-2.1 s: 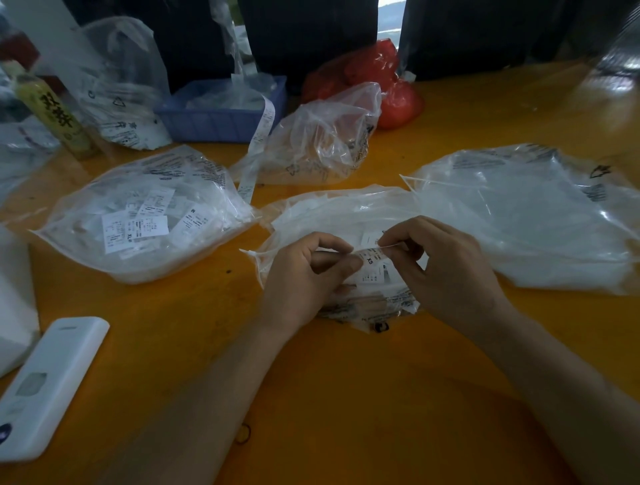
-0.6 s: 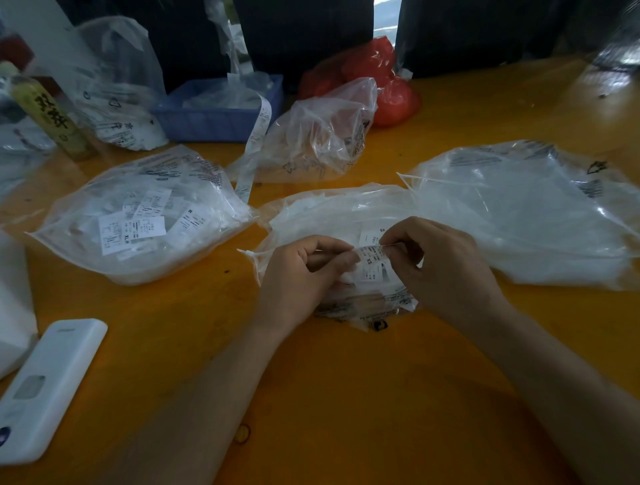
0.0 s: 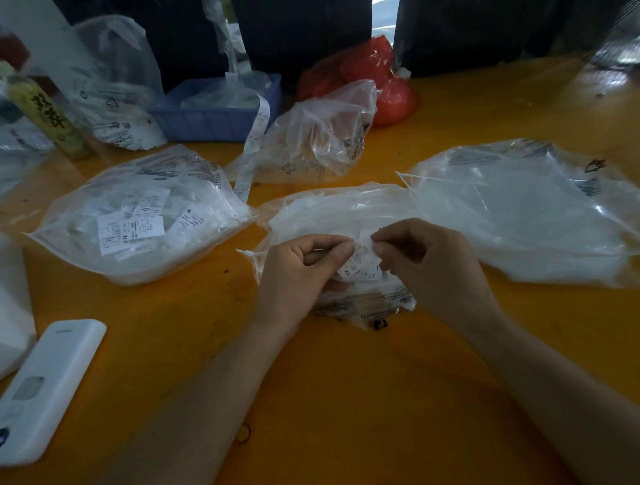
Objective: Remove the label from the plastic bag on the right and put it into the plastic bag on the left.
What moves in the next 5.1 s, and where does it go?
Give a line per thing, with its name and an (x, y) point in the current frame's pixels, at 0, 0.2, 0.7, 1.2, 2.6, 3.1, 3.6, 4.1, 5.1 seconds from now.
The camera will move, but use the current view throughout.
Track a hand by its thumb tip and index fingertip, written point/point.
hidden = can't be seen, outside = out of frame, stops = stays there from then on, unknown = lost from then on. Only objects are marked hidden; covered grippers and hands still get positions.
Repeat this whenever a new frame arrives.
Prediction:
white printed label: (358, 260) (346, 265) (345, 236) hidden (101, 235) stops
small clear plastic pouch: (355, 260) (346, 263) (352, 236) hidden (103, 232) stops
small clear plastic pouch: hidden hidden hidden hidden (383, 232) (363, 246) (363, 250) (337, 242) (343, 244)
left hand: (351, 245)/(351, 239) (347, 242)/(349, 237) (335, 241)/(329, 223) (149, 221)/(153, 213) (381, 254)/(370, 216) (358, 236)/(360, 239) (358, 242)/(359, 234) (334, 236)/(332, 226) (338, 238)/(340, 228)
right hand: (376, 244)/(375, 237) (357, 263)/(355, 250) (383, 237)/(388, 237) (385, 238)/(388, 238) (398, 223)/(396, 229) (372, 245)/(369, 241) (369, 251)/(373, 250) (363, 266)/(363, 251) (387, 232)/(389, 230)

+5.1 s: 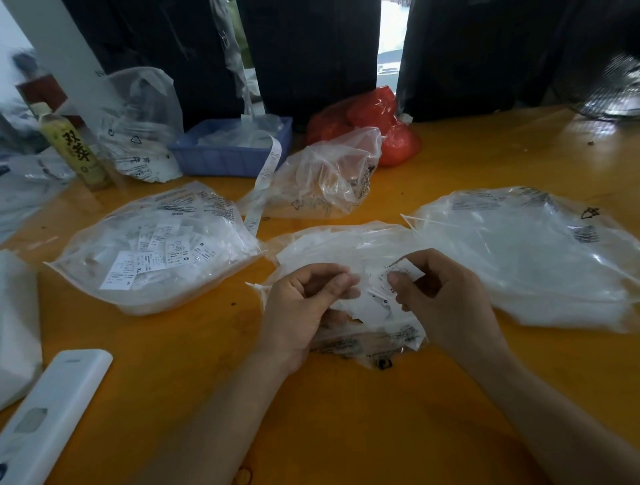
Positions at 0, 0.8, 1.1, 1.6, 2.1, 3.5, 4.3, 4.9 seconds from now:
white printed label: (398, 275) (388, 274) (389, 274) (383, 282) (379, 279) (377, 290) (363, 285) (274, 270)
small clear plastic pouch: (350, 283) (358, 286) (359, 287) (359, 285) (359, 284) (361, 290) (367, 284) (278, 269)
left hand: (345, 277)/(347, 267) (363, 285)/(360, 268) (367, 288)/(363, 270) (359, 291)/(362, 272) (358, 289)/(360, 272) (362, 296)/(370, 275) (358, 289)/(354, 263) (159, 262)/(161, 253)
right hand: (393, 273)/(394, 271) (400, 269)/(395, 265) (398, 271)/(396, 264) (392, 280)/(388, 273) (393, 282)/(388, 274) (382, 289)/(376, 270) (389, 283)/(386, 277) (388, 282)/(378, 278)

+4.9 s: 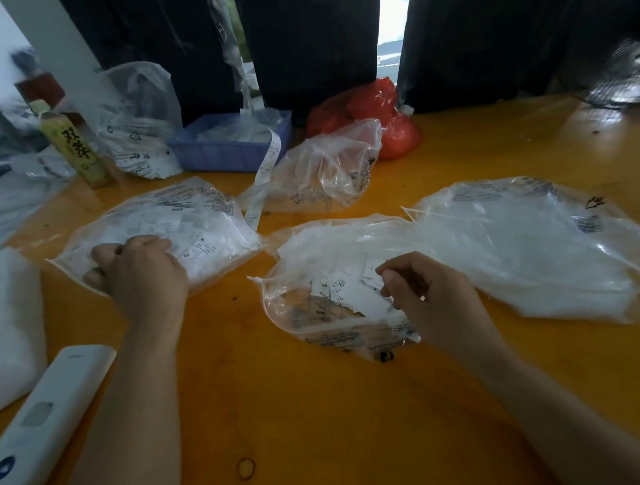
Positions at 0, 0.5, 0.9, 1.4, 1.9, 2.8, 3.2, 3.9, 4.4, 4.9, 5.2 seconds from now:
white printed label: (273, 264) (207, 254) (159, 247) stops
small clear plastic pouch: (277, 263) (210, 253) (162, 245) (162, 245) (162, 245) (162, 245) (162, 245) (162, 245) (162, 245) hidden hidden
white printed label: hidden hidden (368, 267) (358, 283) (356, 290) (369, 302) (363, 307) (369, 298) (369, 298) (393, 286) (378, 321)
small clear plastic pouch: hidden hidden hidden hidden hidden (381, 276) (379, 278) (366, 271) (372, 274) (355, 278) (356, 281)
left hand: (160, 257)/(162, 248) (207, 233)/(185, 228) (356, 257)/(359, 253) (340, 275)/(362, 272) (343, 276)/(364, 273) (368, 281)/(371, 286) (370, 279)/(369, 292) (354, 268)/(360, 270) (365, 274)/(367, 273) (349, 275)/(349, 267) (355, 272)/(354, 271)
right hand: (388, 274)/(379, 270) (358, 305)/(370, 280) (388, 275)/(387, 270) (545, 257)/(521, 233) (497, 212)/(495, 223) (394, 260)/(395, 276) (399, 258)/(396, 266) (485, 212)/(483, 226) (384, 267)/(385, 278) (400, 267)/(389, 264) (364, 294)/(371, 303)

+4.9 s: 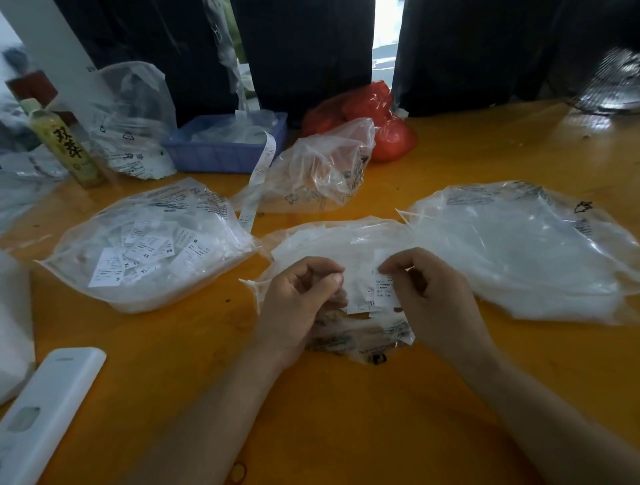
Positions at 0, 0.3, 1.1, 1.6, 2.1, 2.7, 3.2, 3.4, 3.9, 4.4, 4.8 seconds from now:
white printed label: (386, 288) (371, 323) (402, 254) (396, 259) (389, 266) (385, 268) (376, 273) (377, 274) (371, 281) (372, 282) (352, 300)
small clear plastic pouch: (348, 280) (349, 283) (358, 283) (364, 286) (364, 286) (365, 286) (361, 284) (361, 285) (360, 288) (359, 290) (353, 296)
left hand: (342, 277)/(342, 270) (348, 275)/(348, 273) (363, 283)/(356, 269) (362, 289)/(359, 275) (364, 290)/(363, 280) (362, 290)/(365, 280) (360, 289)/(365, 279) (359, 289)/(366, 275) (358, 287)/(365, 272) (358, 284)/(357, 274) (349, 275)/(353, 266)
right hand: (392, 269)/(382, 267) (357, 296)/(364, 305) (403, 255)/(405, 251) (398, 258)/(398, 253) (389, 265)/(390, 259) (388, 267)/(389, 260) (388, 267)/(388, 260) (390, 266)/(391, 261) (388, 273)/(386, 265) (375, 282)/(367, 261) (357, 297)/(358, 277)

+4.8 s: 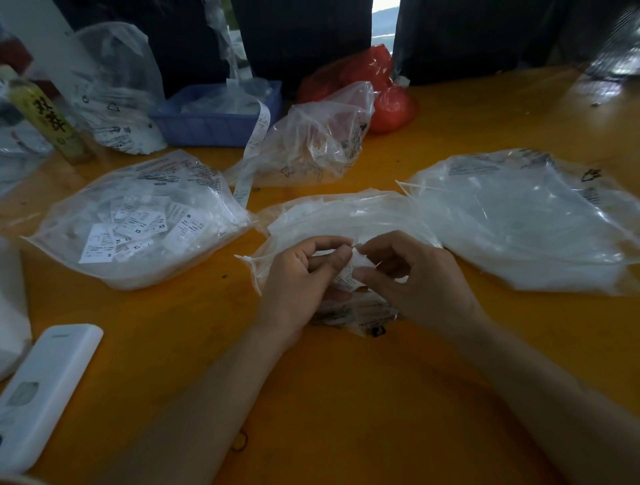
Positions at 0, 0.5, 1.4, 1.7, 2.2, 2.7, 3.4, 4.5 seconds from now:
white printed label: (351, 272) (364, 247) (198, 219) (149, 210) stops
small clear plastic pouch: (352, 267) (368, 245) (200, 216) (150, 207) stops
small clear plastic pouch: hidden hidden hidden hidden hidden (488, 202) (356, 260) (338, 253)
left hand: (347, 247)/(352, 238) (344, 250)/(337, 231) (168, 215)/(149, 202) (255, 212)/(265, 217) (338, 253)/(346, 258) (341, 250)/(346, 257) (364, 263)/(361, 248) (334, 254)/(331, 242)
right hand: (356, 269)/(357, 249) (390, 237)/(391, 229) (393, 242)/(385, 233) (396, 240)/(389, 231) (519, 227)/(505, 214) (502, 189)/(495, 203) (364, 256)/(375, 252) (390, 260)/(380, 237)

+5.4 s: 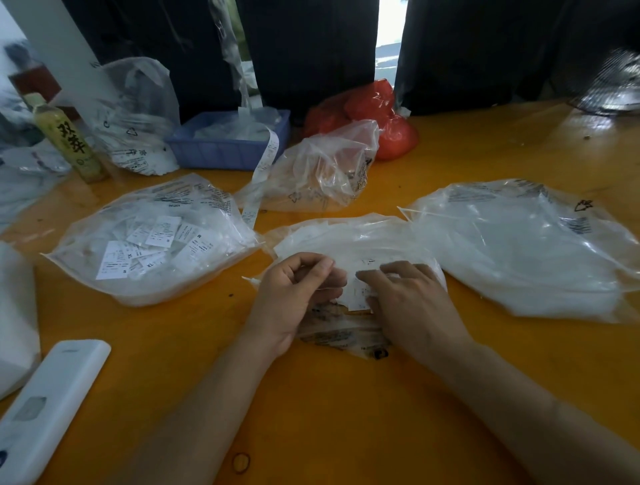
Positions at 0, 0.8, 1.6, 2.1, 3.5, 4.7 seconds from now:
white printed label: hidden (405, 249) (376, 269) (372, 277) (260, 225) (160, 235)
small clear plastic pouch: (336, 270) (348, 275) (352, 274) (357, 280) (260, 225) (161, 232)
left hand: (329, 261)/(336, 260) (341, 271)/(348, 262) (349, 277)/(354, 266) (355, 277)/(359, 264) (242, 236)/(251, 218) (354, 258)/(369, 272)
right hand: (369, 296)/(358, 272) (398, 256)/(400, 246) (380, 269)/(381, 263) (378, 271)/(376, 243) (385, 262)/(383, 257) (508, 243)/(500, 226)

